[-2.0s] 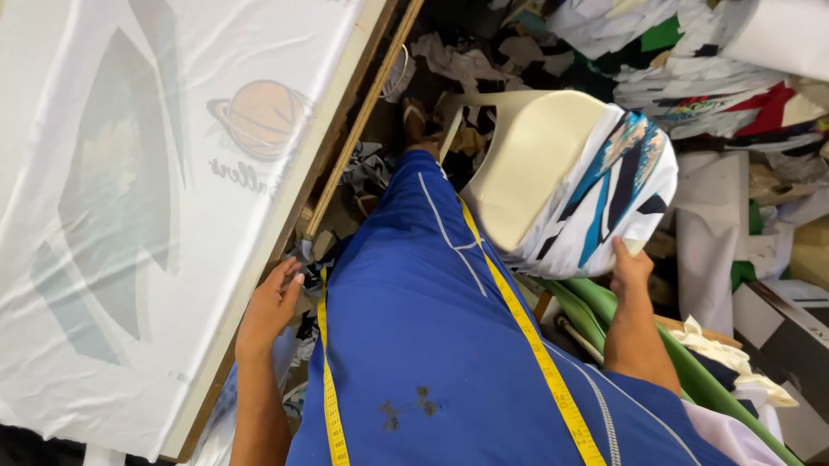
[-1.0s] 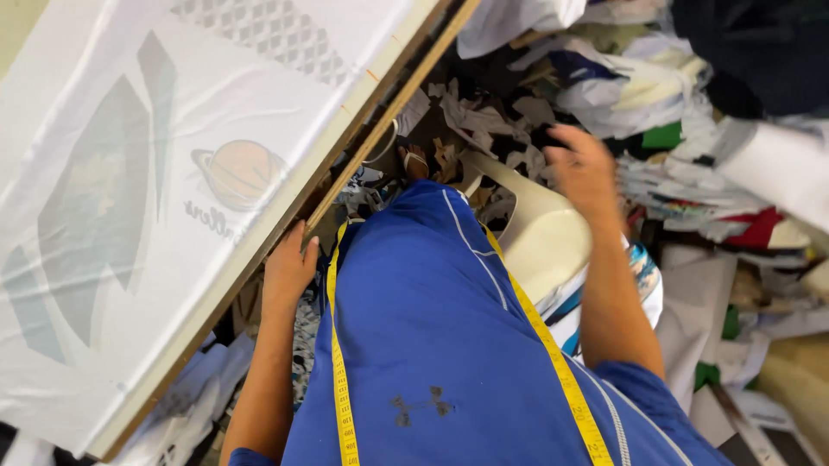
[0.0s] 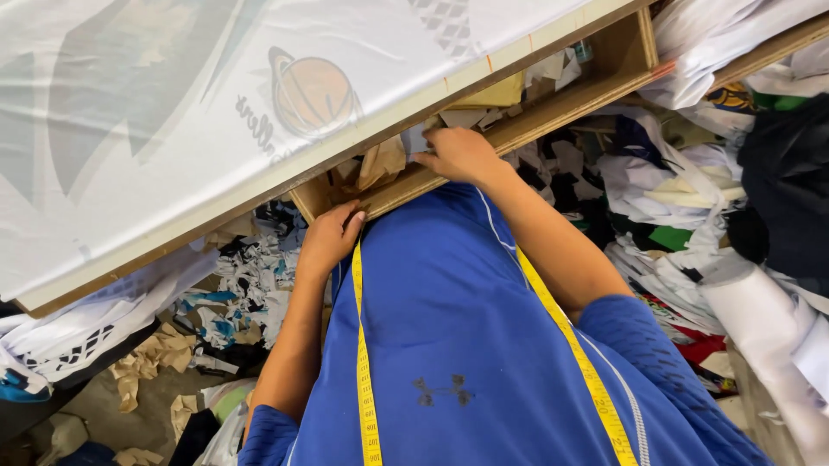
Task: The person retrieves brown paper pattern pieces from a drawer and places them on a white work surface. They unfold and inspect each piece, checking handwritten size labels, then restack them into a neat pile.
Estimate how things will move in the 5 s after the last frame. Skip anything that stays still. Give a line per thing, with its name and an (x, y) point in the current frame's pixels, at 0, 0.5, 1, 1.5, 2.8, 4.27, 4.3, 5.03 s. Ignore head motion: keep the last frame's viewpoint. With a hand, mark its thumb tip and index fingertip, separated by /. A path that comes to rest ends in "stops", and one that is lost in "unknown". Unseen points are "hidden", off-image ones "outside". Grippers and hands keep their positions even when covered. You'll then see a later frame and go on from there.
left hand: (362, 214)/(360, 202) (355, 218)/(352, 205) (355, 218)/(349, 202) (353, 217)/(350, 200) (347, 214)/(351, 205) (328, 185)/(318, 186) (330, 184)/(322, 185) (178, 232)/(188, 198)
right hand: (416, 161)/(425, 142) (415, 153)/(427, 134) (493, 96)/(515, 74) (489, 94)/(511, 114) (494, 89)/(509, 99) (551, 22)/(526, 29) (551, 22)/(526, 28) (464, 88)/(457, 88)

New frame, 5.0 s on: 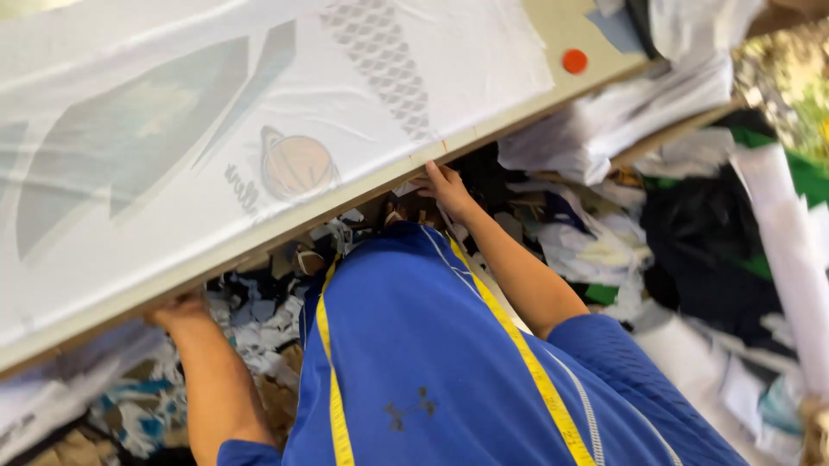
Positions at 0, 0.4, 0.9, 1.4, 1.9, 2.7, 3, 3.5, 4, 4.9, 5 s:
narrow wooden drawer: hidden hidden (220, 309) (223, 306) (218, 300) (221, 297) (154, 349) stops
blue notebook: hidden hidden (204, 290) (204, 290) (179, 281) (193, 284) (195, 281) (220, 279) (224, 296) (206, 305) (206, 305)
brown paper pattern marked XS M: hidden hidden hidden hidden hidden hidden hidden hidden (150, 283) (201, 254) (194, 227)
left hand: (135, 294)/(150, 260) (104, 264)/(119, 242) (182, 330)/(184, 324) (198, 349)/(202, 343) (191, 363)/(183, 355) (208, 394)/(193, 391) (98, 414)/(73, 415) (100, 274)/(75, 284) (141, 313)/(152, 315) (121, 359)/(99, 357) (112, 313)/(65, 319)
right hand: (427, 161)/(419, 162) (349, 211)/(360, 211) (283, 290)/(283, 275) (180, 339)/(181, 312) (205, 323)/(160, 309) (221, 342)/(182, 346) (221, 350)/(200, 351) (259, 333)/(227, 340) (250, 347)/(225, 343) (173, 303)/(162, 282) (171, 277)/(163, 253)

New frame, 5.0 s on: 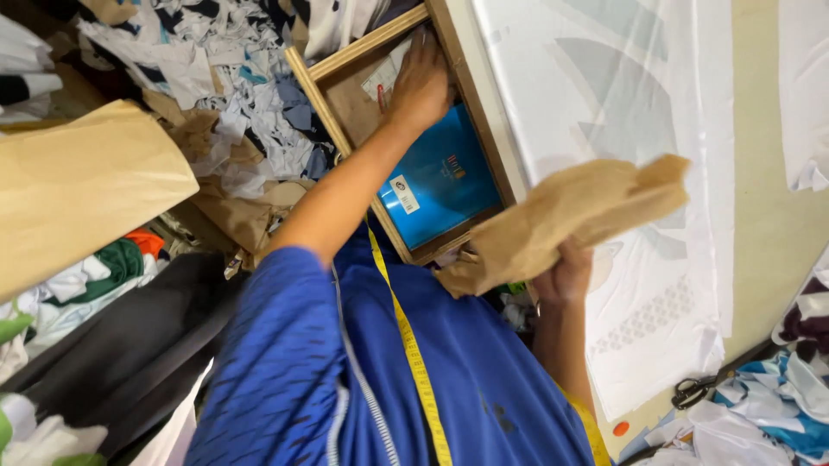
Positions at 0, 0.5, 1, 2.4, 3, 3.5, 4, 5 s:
brown paper pattern marked XS M: (567, 220) (581, 290) (579, 275) (565, 359) (633, 253) (633, 253) (616, 303) (639, 302)
brown paper pattern marked 2XL M: hidden hidden hidden hidden hidden hidden (699, 280) (665, 193)
creased brown paper pattern: hidden hidden hidden (603, 99) (643, 177) (643, 177) (643, 177) hidden
long folded brown paper pattern: hidden hidden (416, 107) (642, 65) (665, 158) stops
left hand: (443, 93)/(443, 47) (467, 90)/(475, 62) (384, 124)/(374, 124) (616, 87)/(608, 87) (632, 193)/(655, 165) (624, 263)/(619, 258) (647, 311)/(652, 304) (635, 199)/(634, 195)
right hand: (559, 232)/(562, 207) (581, 294)/(585, 272) (582, 279)/(584, 257) (584, 368)/(583, 351) (695, 297)/(701, 294) (655, 324)/(668, 315) (645, 347)/(654, 346) (690, 381)/(711, 392)

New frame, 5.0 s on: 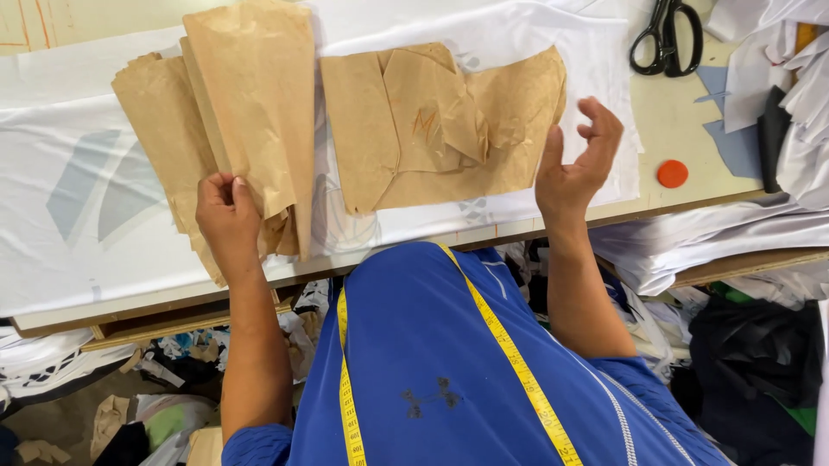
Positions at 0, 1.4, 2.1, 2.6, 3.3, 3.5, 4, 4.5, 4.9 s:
brown paper pattern marked XS M: (443, 127) (419, 134) (426, 134) (430, 134) (424, 136) (420, 135) (410, 134) (404, 144) (397, 151)
brown paper pattern marked 2XL M: (259, 116) (231, 128) stops
left hand: (237, 182)/(235, 180) (292, 168)/(280, 149) (396, 150)/(377, 130) (334, 142)/(335, 146) (321, 148)/(329, 144) (320, 153)/(323, 139) (279, 153)/(263, 146) (332, 157)/(325, 158) (427, 165)/(426, 157)
right hand: (550, 126)/(580, 102) (545, 142)/(542, 130) (545, 140)/(542, 127) (541, 138)/(541, 122) (536, 132)/(537, 116) (523, 132)/(529, 112) (539, 131)/(573, 102) (525, 140)/(556, 92) (460, 165)/(485, 110)

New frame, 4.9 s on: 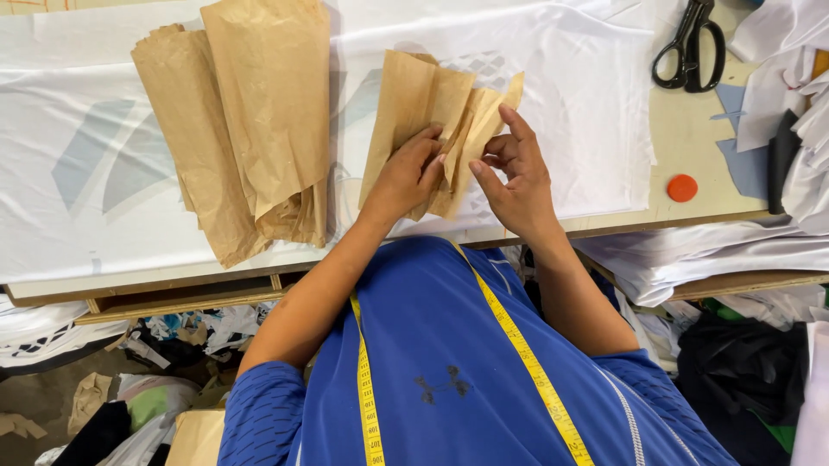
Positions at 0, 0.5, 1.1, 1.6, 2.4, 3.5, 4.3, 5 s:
brown paper pattern marked XS M: (438, 136) (424, 127) (392, 136) (506, 30) outside stops
brown paper pattern marked 2XL M: (275, 114) (275, 114) (275, 114) (275, 114) (262, 103) (359, 128) (405, 99) (440, 91)
left hand: (445, 157)/(444, 149) (389, 146)/(399, 124) (376, 147)/(377, 122) (351, 154)/(354, 135) (298, 164)/(238, 142) (360, 172)/(360, 147) (331, 163)/(321, 144) (359, 132)/(351, 132)
right hand: (481, 159)/(512, 106) (473, 150)/(485, 101) (456, 155)/(478, 103) (529, 13)/(541, 2) (363, 136)/(363, 90) (374, 158)/(370, 131) (478, 130)/(495, 85) (537, 122)/(583, 83)

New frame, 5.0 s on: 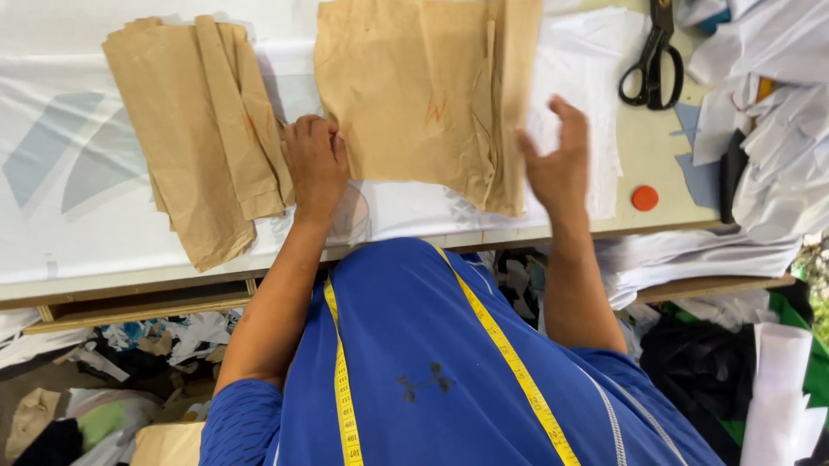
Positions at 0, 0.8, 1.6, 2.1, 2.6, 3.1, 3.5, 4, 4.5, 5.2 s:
brown paper pattern marked 2XL M: (425, 101) (388, 110) (451, 98) (470, 95) (489, 94) stops
creased brown paper pattern: (244, 119) (244, 119) (244, 119) (244, 119) (292, 130) (367, 156) (359, 134) (356, 130) (360, 130) (352, 130)
left hand: (341, 139)/(334, 139) (275, 162)/(271, 162) (470, 152)/(466, 132) (439, 161)/(436, 132) (272, 142)/(269, 140) (346, 166)/(325, 137) (363, 164)/(332, 143) (257, 166)/(259, 164) (396, 166)/(383, 161) (213, 170)/(223, 169)
right hand: (515, 135)/(558, 99) (505, 140)/(539, 108) (526, 115)/(522, 109) (512, 124)/(539, 90) (498, 116)/(505, 86) (374, 159)/(376, 151) (393, 150)/(392, 133) (427, 129)/(432, 113) (418, 131)/(418, 130) (512, 118)/(508, 120)

